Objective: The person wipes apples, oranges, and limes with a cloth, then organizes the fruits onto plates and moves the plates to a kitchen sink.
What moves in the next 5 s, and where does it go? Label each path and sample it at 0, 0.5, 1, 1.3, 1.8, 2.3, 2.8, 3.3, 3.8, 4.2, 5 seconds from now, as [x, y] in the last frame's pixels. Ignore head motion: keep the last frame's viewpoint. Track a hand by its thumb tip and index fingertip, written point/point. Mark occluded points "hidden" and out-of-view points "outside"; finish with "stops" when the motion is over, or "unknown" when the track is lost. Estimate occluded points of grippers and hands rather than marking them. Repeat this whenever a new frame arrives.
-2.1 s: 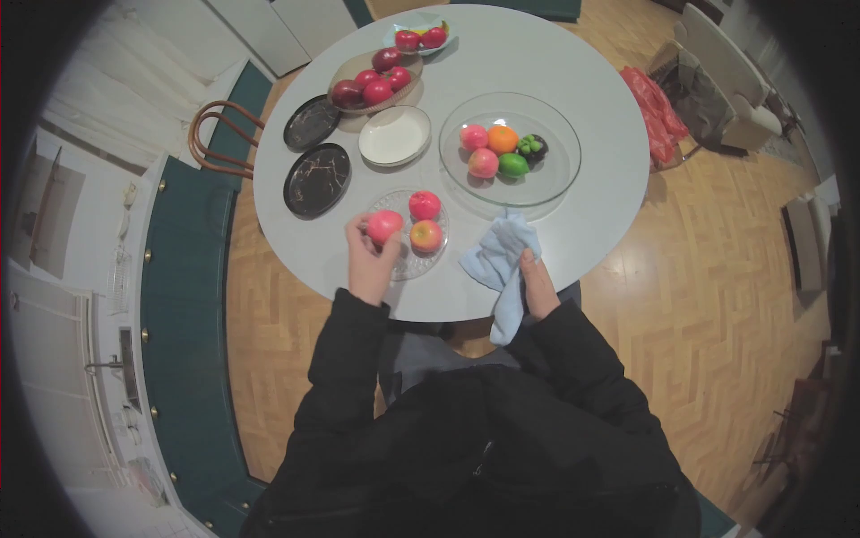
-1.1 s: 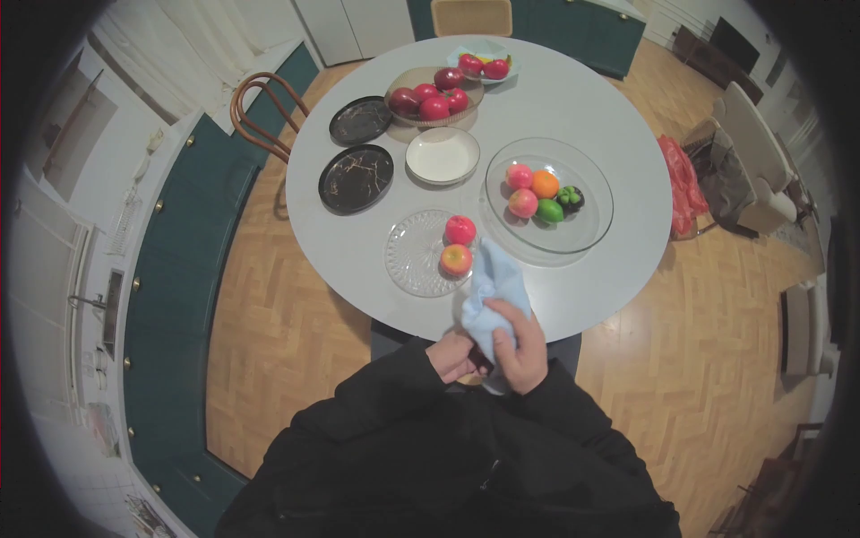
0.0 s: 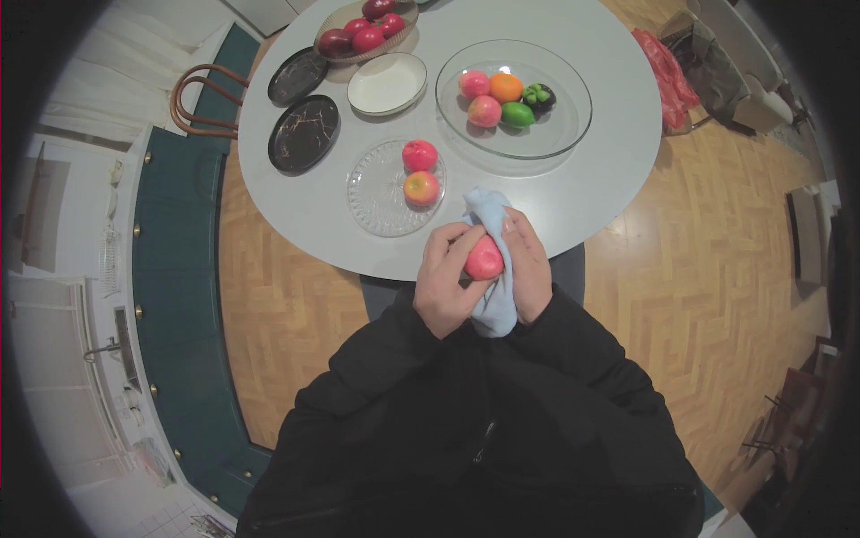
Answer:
light blue cloth: [499, 276] [498, 271] [485, 241] [509, 228] [504, 226] [480, 226] [486, 274] [489, 235] [484, 222] [492, 291] [502, 229]
pink-red apple: [482, 257] [483, 257] [461, 262] [472, 189] [555, 120] stops
red-yellow apple: [421, 188] [421, 188] [421, 188] [421, 188] [423, 197] [448, 229] [460, 234] [464, 251] [473, 251] [479, 252] [490, 119]
left hand: [491, 260]/[487, 232] [486, 262]/[489, 236] [455, 230]/[466, 245] [479, 202]/[469, 175] [431, 202]/[432, 180] [463, 234]/[449, 210] [451, 226]/[472, 222] [478, 269]/[476, 222] [477, 266]/[470, 238] [498, 275]/[484, 231] [486, 172]/[459, 128]
right hand: [504, 216]/[486, 211] [504, 222]/[490, 224] [461, 260]/[473, 226] [523, 208]/[525, 194] [508, 218]/[515, 196] [503, 223]/[467, 204] [499, 225]/[471, 218] [487, 241]/[481, 207] [478, 247]/[474, 217] [487, 233]/[477, 241] [516, 218]/[515, 202]

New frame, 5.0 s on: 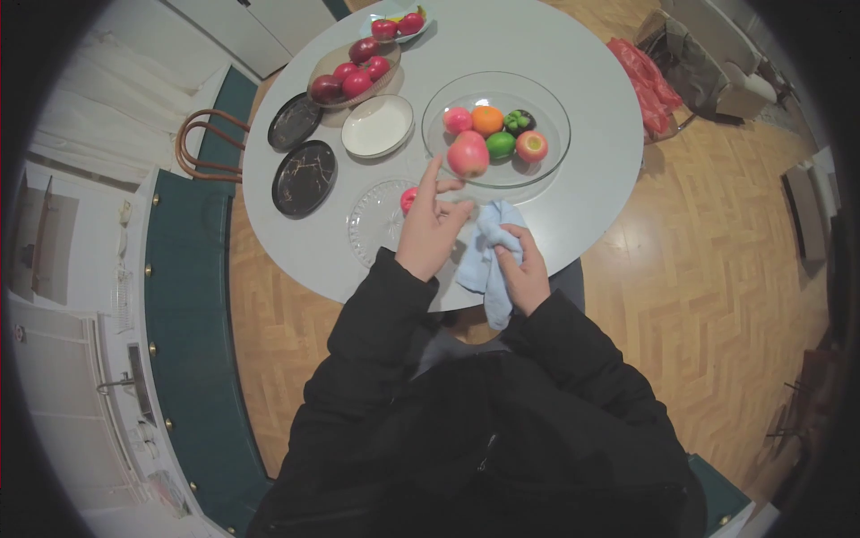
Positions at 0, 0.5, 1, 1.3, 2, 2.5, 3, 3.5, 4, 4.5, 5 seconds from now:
light blue cloth: [492, 256] [488, 256] [488, 257] [457, 256] [473, 291] [487, 310] [476, 264] [481, 262] [490, 300] [487, 273] [483, 267]
red-yellow apple: [468, 155] [486, 159] stops
bright red wax apple: [410, 200] [420, 204] [428, 241] [436, 248] [454, 262] [477, 273] [449, 258] [465, 261] [474, 273] [445, 138] [471, 92]
left hand: [469, 204]/[442, 166] [422, 212]/[419, 188] [439, 246]/[423, 224] [461, 261]/[477, 267] [462, 275]/[466, 238] [481, 292]/[477, 254] [441, 257]/[449, 249] [464, 280]/[464, 237] [484, 286]/[477, 250] [438, 181]/[401, 142] [419, 190]/[395, 157]
right hand: [504, 245]/[503, 229] [501, 244]/[500, 231] [501, 238]/[496, 226] [453, 291]/[441, 260] [477, 259]/[464, 241] [497, 242]/[475, 250] [455, 298]/[466, 257] [491, 265]/[476, 232] [498, 250]/[486, 252] [503, 239]/[499, 236] [488, 248]/[501, 228]

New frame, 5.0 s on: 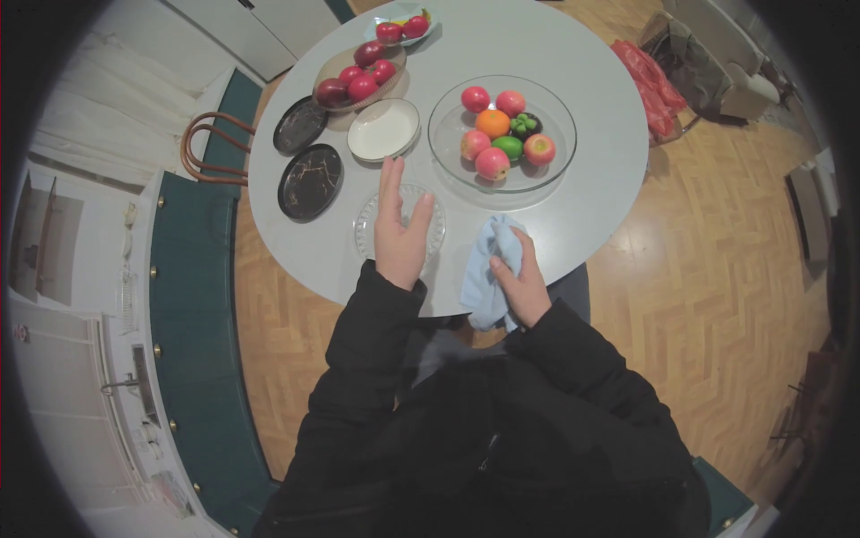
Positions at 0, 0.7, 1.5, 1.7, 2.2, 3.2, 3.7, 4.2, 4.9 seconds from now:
light blue cloth: [489, 272] [495, 249] [477, 301] [486, 265] [505, 235] [511, 245] stops
left hand: [426, 196]/[401, 163] [479, 278]/[477, 265] [464, 273]/[481, 277] [464, 282]/[458, 267] [492, 299]/[499, 270] [484, 302]/[491, 271] [481, 301]/[490, 272] [482, 300]/[492, 275] [474, 301]/[490, 289]
right hand: [494, 254]/[507, 233] [491, 268]/[503, 226] [447, 305]/[459, 263] [486, 278]/[476, 250] [496, 275]/[482, 247] outside outside outside outside

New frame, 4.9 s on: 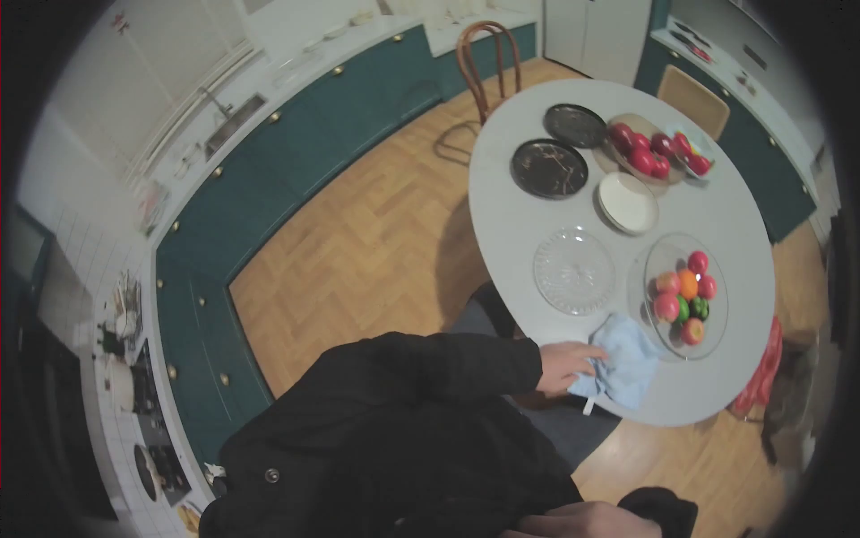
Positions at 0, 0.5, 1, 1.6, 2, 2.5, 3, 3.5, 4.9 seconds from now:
left hand: [575, 369]/[591, 373] [570, 367]/[585, 373] [485, 273]/[503, 272] [284, 393]/[287, 396] [280, 388]/[301, 398] [198, 308]/[205, 305] [208, 287]/[214, 297] [192, 221]/[194, 225] [382, 103]/[381, 104]
right hand: outside [611, 433]/[611, 432] [577, 57]/[545, 98] [80, 86]/[100, 84] unknown

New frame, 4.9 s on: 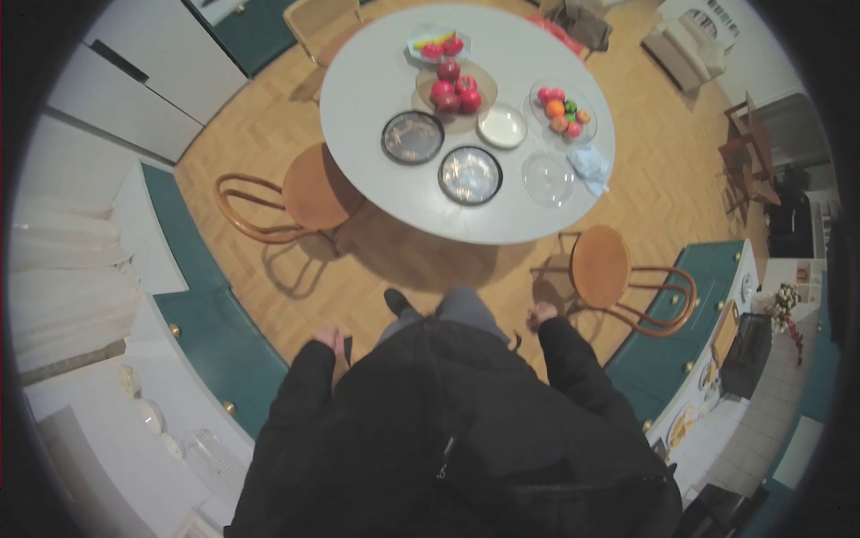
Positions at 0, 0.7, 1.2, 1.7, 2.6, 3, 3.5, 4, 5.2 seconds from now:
black plate with gold veins: [470, 175] [470, 181] [417, 208] [388, 281] [380, 474] [402, 520] outside outside outside
black plate with gold veins: [413, 137] [413, 137] [413, 137] [414, 146] [355, 322] [329, 454] [322, 531] outside outside
left hand: [337, 335]/[336, 338] [399, 263]/[399, 270] [403, 224]/[396, 220] [391, 306]/[382, 304] [398, 484]/[393, 480] [415, 521]/[415, 517] outside outside outside
right hand: [534, 318]/[528, 315] [489, 195]/[493, 195] [459, 203]/[448, 198] [439, 156]/[442, 159] [386, 310]/[382, 301] [325, 437]/[322, 431] [306, 520]/[306, 515] [311, 533]/[309, 528] outside

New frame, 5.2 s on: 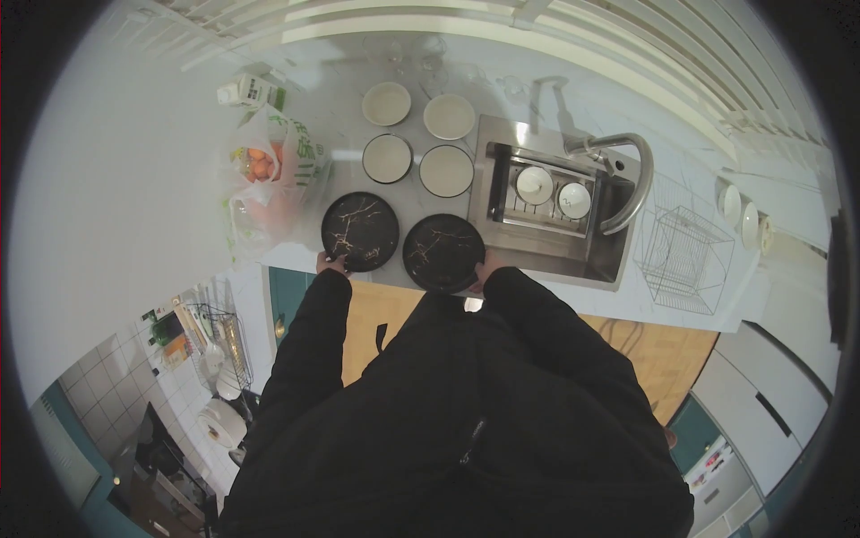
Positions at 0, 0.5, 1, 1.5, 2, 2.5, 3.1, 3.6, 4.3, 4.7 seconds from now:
white bowl with black squiggle: [574, 200] [574, 200] [565, 200] [584, 207] [693, 244] [680, 240] stops
white bowl with dark rim: [533, 184] [533, 184] [533, 184] [533, 184] [533, 184] [533, 184] [523, 188] [548, 224] [724, 268] [713, 260]
left hand: [343, 257]/[334, 251] [340, 260]/[342, 258] [422, 338]/[423, 343] [488, 332]/[486, 333] [506, 311]/[498, 311] [495, 325]/[490, 325] [432, 339]/[429, 341] [462, 301]/[460, 300] [530, 288]/[527, 288] [540, 307]/[534, 306]
right hand: [474, 261]/[476, 253] [500, 240]/[501, 247] [570, 219]/[572, 217] [594, 223]/[600, 221] [698, 261]/[694, 255] [704, 234]/[700, 237] [529, 210]/[525, 197] [562, 230]/[561, 221] [715, 281]/[711, 274] [705, 271]/[701, 266]

